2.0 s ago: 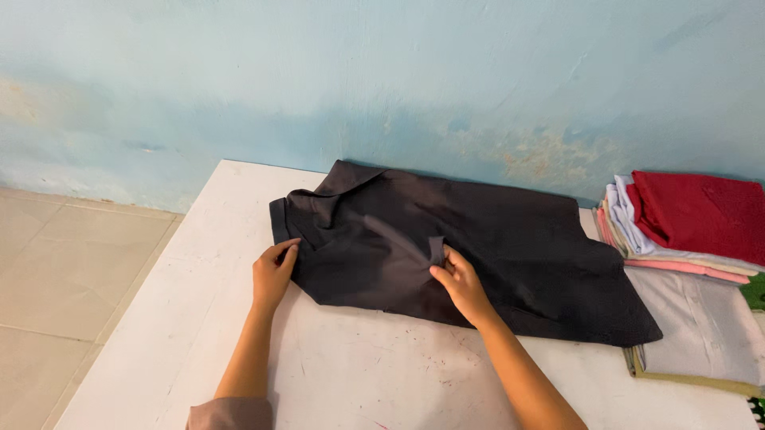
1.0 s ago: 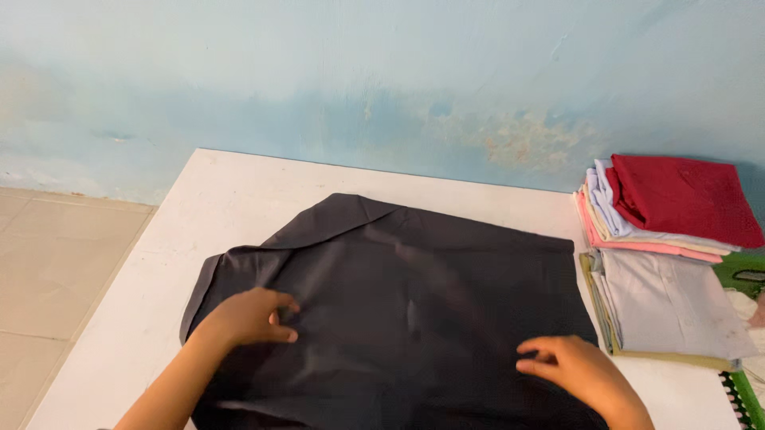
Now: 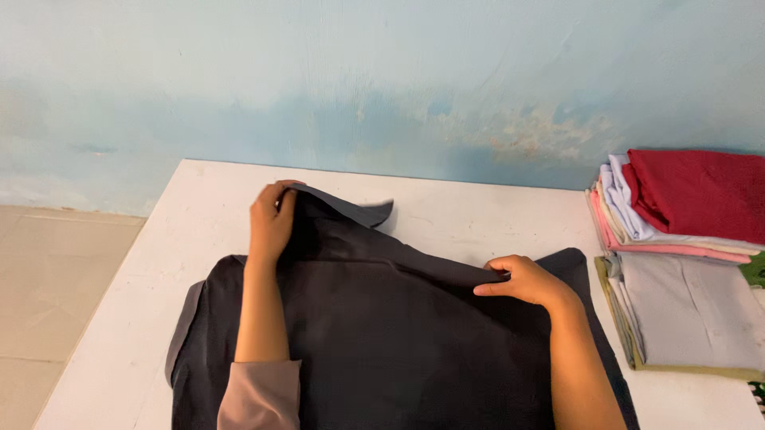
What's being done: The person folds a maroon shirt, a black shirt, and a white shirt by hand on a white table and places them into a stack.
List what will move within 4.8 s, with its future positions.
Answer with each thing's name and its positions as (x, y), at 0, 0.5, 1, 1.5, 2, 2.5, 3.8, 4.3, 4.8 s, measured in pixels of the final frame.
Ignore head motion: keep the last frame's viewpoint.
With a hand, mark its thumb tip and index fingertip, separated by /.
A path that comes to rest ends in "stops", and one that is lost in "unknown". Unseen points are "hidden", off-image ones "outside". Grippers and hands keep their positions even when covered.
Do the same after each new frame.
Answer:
black button-up shirt: (400, 334) (400, 325) (408, 319) (415, 310) (418, 313) (416, 327) (399, 314) (414, 299) (410, 289)
left hand: (291, 193)/(297, 184) (272, 194)/(283, 168) (319, 234)/(302, 214) (326, 232)/(311, 206) (314, 280)/(307, 250) (370, 335)/(364, 292) (211, 332)/(234, 323) (265, 321)/(251, 332) (236, 294)/(224, 304)
right hand: (479, 291)/(485, 277) (523, 237)/(537, 231) (510, 252)/(537, 228) (499, 249)/(522, 226) (509, 279)/(529, 254) (439, 335)/(455, 298) (370, 261)/(363, 246) (413, 384)/(426, 371) (413, 291)/(428, 296)

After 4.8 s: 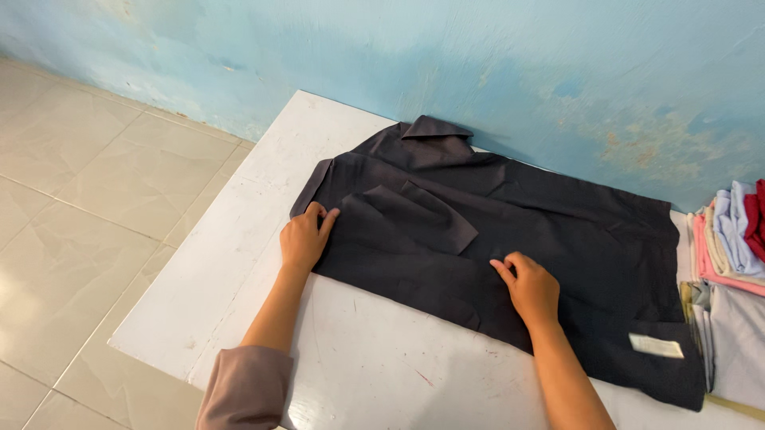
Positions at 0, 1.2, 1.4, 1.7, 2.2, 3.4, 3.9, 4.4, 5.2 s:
black button-up shirt: (496, 253) (492, 260) (490, 266) (488, 269) (485, 269) (489, 261) (498, 263) (499, 269) (491, 259)
left hand: (333, 211)/(319, 217) (327, 221)/(313, 230) (328, 223)/(315, 231) (330, 224)/(316, 231) (333, 228)/(316, 228) (326, 221)/(319, 222) (320, 227)/(304, 239) (322, 224)/(310, 231) (460, 289)/(466, 261)
right hand: (498, 256)/(510, 266) (607, 323)/(624, 325) (621, 328)/(633, 331) (588, 289)/(602, 280) (470, 201)/(474, 203) (429, 253)/(438, 248) (430, 253)/(446, 245) (439, 241)/(455, 234) (589, 314)/(608, 322)

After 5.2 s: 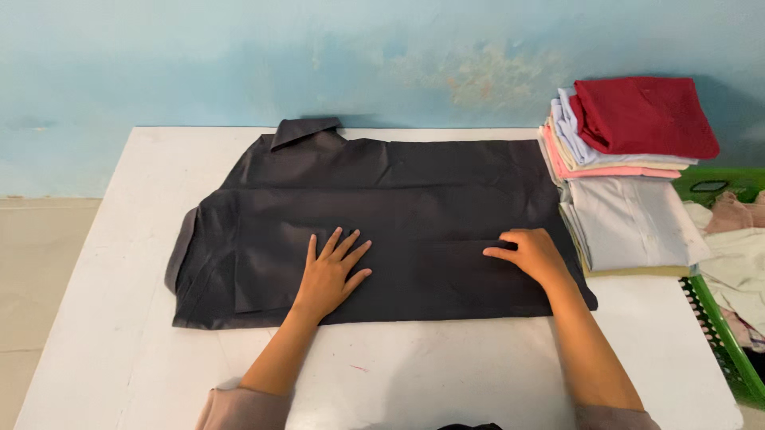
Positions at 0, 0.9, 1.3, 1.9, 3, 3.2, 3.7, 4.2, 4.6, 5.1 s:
black button-up shirt: (388, 233) (395, 231) (394, 229) (380, 271) (389, 282) (387, 296) stops
left hand: (370, 273)/(368, 245) (410, 301)/(401, 253) (325, 229)/(317, 203) (266, 232)/(256, 228) (214, 202)/(214, 203) (215, 252)/(216, 251) (234, 259)/(232, 259) (230, 263)/(232, 276) (232, 264)/(239, 275) (254, 338)/(227, 341)
right hand: (485, 247)/(504, 246) (491, 266)/(499, 236) (494, 232)/(500, 208) (481, 230)/(481, 220) (549, 214)/(549, 202) (551, 263)/(547, 253) (418, 259)/(412, 249) (353, 259)/(349, 249) (353, 260)/(349, 253) (348, 282)/(337, 262)

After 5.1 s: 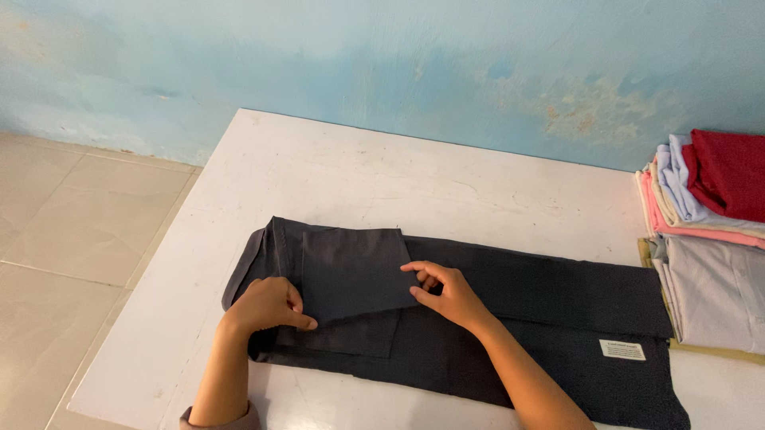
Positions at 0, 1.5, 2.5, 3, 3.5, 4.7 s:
left hand: (310, 327)/(286, 323) (324, 265)/(303, 230) (324, 265)/(302, 230) (323, 263)/(302, 229) (406, 302)/(411, 274) (463, 280)/(464, 268)
right hand: (410, 293)/(402, 270) (379, 330)/(377, 326) (380, 330)/(379, 326) (430, 290)/(431, 282) (591, 323)/(598, 308) (583, 300)/(591, 295)

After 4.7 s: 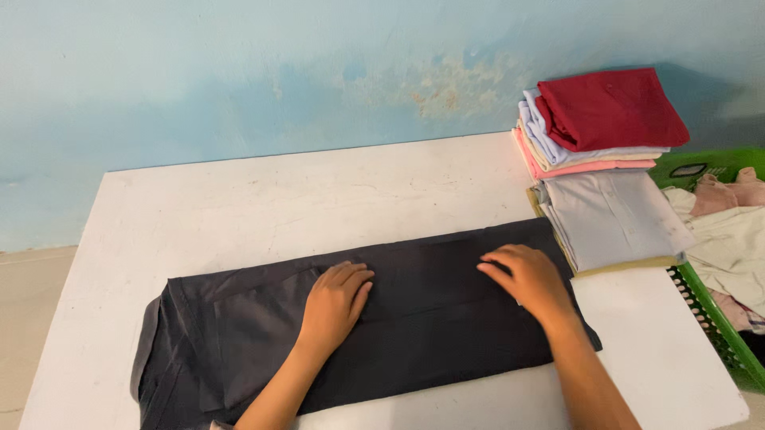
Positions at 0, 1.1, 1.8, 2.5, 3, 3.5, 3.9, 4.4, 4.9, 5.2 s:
black button-up shirt: (377, 325) (364, 323) (374, 327) (396, 333) (434, 310) (466, 304) (378, 304) (383, 307) (378, 307) (378, 303)
left hand: (369, 285)/(368, 273) (232, 276)/(219, 252) (164, 359)/(151, 363) (303, 360)/(303, 323) (374, 329)/(381, 312) (416, 343)/(399, 282) (290, 274)/(282, 253) (290, 251)/(282, 255) (278, 248)/(270, 252) (274, 247)/(266, 249)
right hand: (481, 267)/(488, 259) (469, 254)/(481, 224) (268, 389)/(250, 360) (302, 326)/(302, 302) (451, 292)/(452, 273) (527, 277)/(533, 252) (435, 281)/(448, 245) (474, 281)/(478, 250) (461, 243)/(462, 232) (419, 229)/(432, 228)

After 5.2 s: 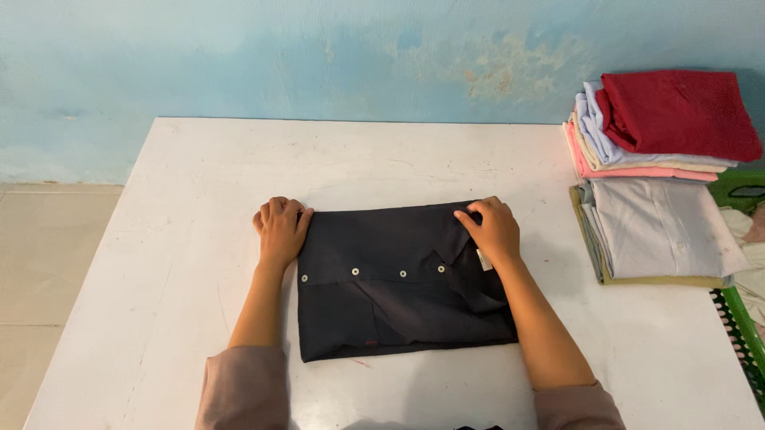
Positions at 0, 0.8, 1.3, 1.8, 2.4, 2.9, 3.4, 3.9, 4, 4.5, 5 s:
black button-up shirt: (404, 281) (392, 281) (394, 276) (393, 282) (439, 279) (451, 278) (458, 277) (452, 277) (451, 280) (441, 273) (438, 271)
left hand: (311, 212)/(302, 213) (361, 346)/(363, 271) (305, 271)/(280, 245) (306, 267)/(286, 256) (415, 236)/(391, 191) (499, 268)/(492, 217) (470, 251)/(465, 214) (391, 239)/(372, 241) (387, 237)/(368, 244) (395, 201)/(391, 203) (365, 217)/(362, 211)
right hand: (456, 214)/(469, 214) (420, 297)/(424, 258) (443, 279)/(442, 250) (444, 286)/(440, 263) (484, 271)/(481, 259) (506, 249)/(497, 263) (507, 251)/(508, 231) (554, 235)/(546, 235) (555, 234)/(543, 251) (526, 243)/(523, 247) (500, 250)/(518, 222)

